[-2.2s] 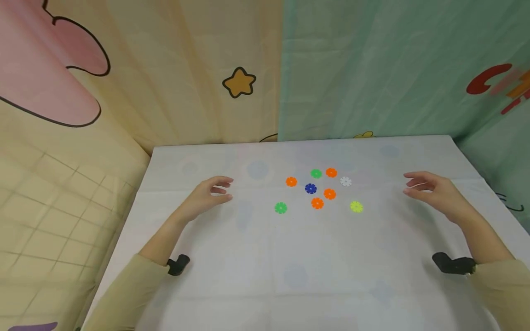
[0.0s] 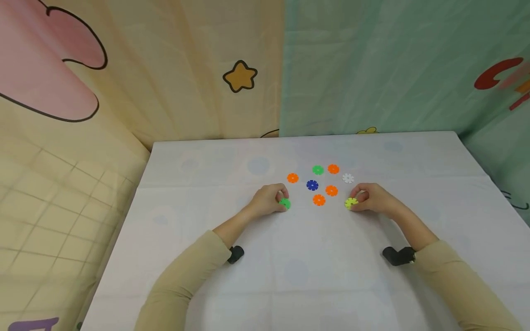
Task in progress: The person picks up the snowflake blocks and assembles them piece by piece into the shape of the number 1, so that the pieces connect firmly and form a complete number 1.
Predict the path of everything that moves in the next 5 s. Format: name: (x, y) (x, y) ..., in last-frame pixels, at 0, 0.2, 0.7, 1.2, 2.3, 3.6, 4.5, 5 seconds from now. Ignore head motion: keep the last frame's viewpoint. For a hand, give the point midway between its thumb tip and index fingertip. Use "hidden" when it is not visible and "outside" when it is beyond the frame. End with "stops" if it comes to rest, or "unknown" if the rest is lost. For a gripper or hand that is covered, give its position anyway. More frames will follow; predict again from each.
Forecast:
green snowflake block: (285, 203) (286, 203) (292, 199) (302, 202) (299, 198) (297, 206) stops
yellow snowflake block: (352, 203) (347, 203) (334, 197) (320, 196) (309, 189) (303, 195) stops
left hand: (285, 205) (286, 205) (292, 202) (303, 204) (299, 195) stops
right hand: (351, 204) (346, 204) (333, 198) (321, 195) (308, 188) (304, 196) (305, 190) (304, 189)

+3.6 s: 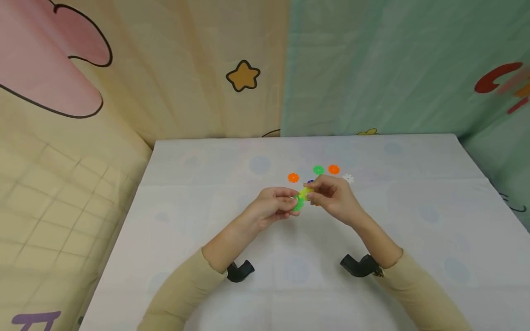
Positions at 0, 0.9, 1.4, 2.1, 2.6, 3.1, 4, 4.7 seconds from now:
green snowflake block: (298, 204) (299, 201) (299, 204) (298, 208) (296, 206) (290, 200) stops
yellow snowflake block: (305, 194) (304, 191) (303, 194) (300, 197) (299, 194) (292, 189) stops
left hand: (299, 199) (298, 195) (299, 196) (302, 195) (299, 194) (290, 189) stops
right hand: (306, 194) (306, 189) (305, 188) (298, 192) (305, 183) (334, 171) (351, 173) (347, 178)

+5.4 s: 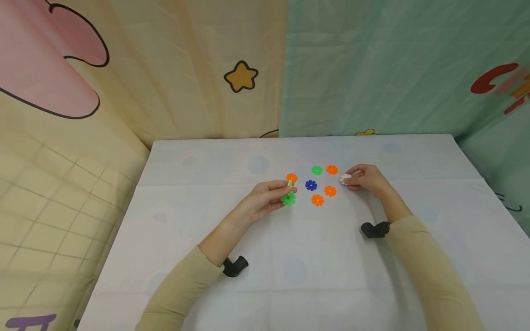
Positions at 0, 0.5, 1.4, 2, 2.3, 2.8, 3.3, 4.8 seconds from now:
green snowflake block: (288, 199) (289, 202) (292, 207) (289, 208) stops
yellow snowflake block: (290, 187) (291, 189) (296, 193) (296, 195) stops
white snowflake block: (345, 178) (336, 178) (306, 180) (301, 186) (301, 188) (300, 189) (299, 191) (296, 188)
left hand: (289, 187) (290, 190) (297, 196) stops
right hand: (345, 177) (336, 175) (305, 178) (300, 183) stops

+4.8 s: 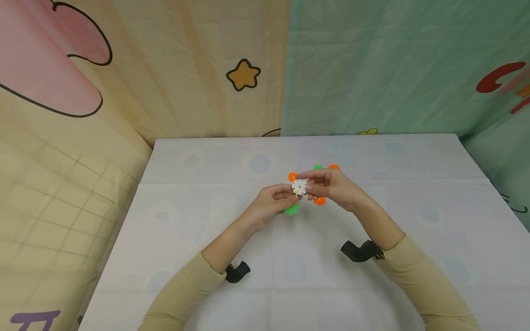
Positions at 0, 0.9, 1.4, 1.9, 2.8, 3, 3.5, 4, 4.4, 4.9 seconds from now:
green snowflake block: (291, 209) (292, 213) (291, 213) (287, 212) (286, 212) (285, 212) (285, 212) (287, 215) stops
yellow snowflake block: (296, 197) (296, 203) (294, 202) (291, 201) (290, 201) (290, 201) (289, 202) (291, 205) stops
white snowflake block: (299, 187) (299, 192) (297, 192) (295, 191) (294, 192) (294, 192) (294, 192) (297, 195) stops
orange snowflake block: (332, 192) (332, 192) (332, 192) (332, 192) (332, 189) (331, 189) (328, 187) (311, 183) (304, 183) (301, 187)
right hand: (301, 184) (302, 189) (311, 189) (328, 186) (332, 189) (332, 189) (328, 188) (309, 182) (304, 182) (302, 187)

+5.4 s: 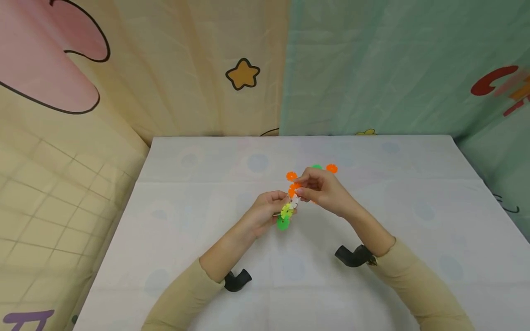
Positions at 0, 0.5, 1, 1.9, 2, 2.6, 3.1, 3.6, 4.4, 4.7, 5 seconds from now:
orange snowflake block: (317, 199) (317, 199) (317, 199) (317, 199) (317, 199) (317, 199) (317, 197) (317, 197) (311, 193) (311, 190) (308, 186)
left hand: (291, 202) (296, 197) (297, 195) (290, 191) stops
right hand: (295, 191) (299, 186) (298, 187) (315, 184) (319, 186) (319, 194) (315, 199) (315, 200) (310, 193) (309, 190) (306, 185)

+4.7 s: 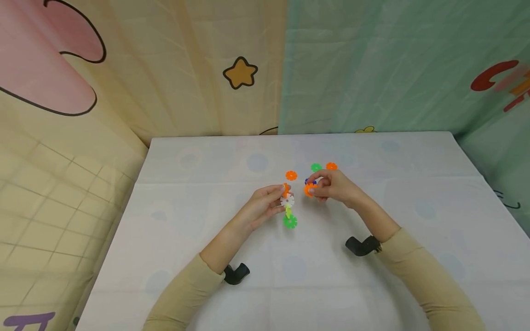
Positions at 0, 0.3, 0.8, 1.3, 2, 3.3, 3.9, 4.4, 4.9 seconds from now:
green snowflake block: (290, 222) (288, 223) (285, 226) (281, 226) (280, 226) (286, 228) (290, 233) stops
yellow snowflake block: (288, 211) (288, 214) (287, 216) (285, 217) (284, 217) (288, 218) (291, 223) stops
white snowflake block: (287, 200) (287, 203) (288, 206) (288, 207) (289, 207) (291, 208) (292, 212) stops
orange snowflake block: (287, 190) (287, 192) (292, 195) (292, 197) (293, 198) (295, 198) (295, 201) (293, 203) (290, 202)
orange snowflake block: (310, 189) (307, 185) (297, 183) (296, 186) (296, 187) (297, 188) (297, 192) (295, 193) (291, 191)
left hand: (285, 190) (286, 191) (290, 195) (291, 197) (293, 199) (295, 197) (295, 192) (294, 193) (290, 192)
right hand: (308, 189) (305, 184) (297, 181) (296, 183) (294, 184) (296, 184) (297, 187) (300, 187) (322, 177)

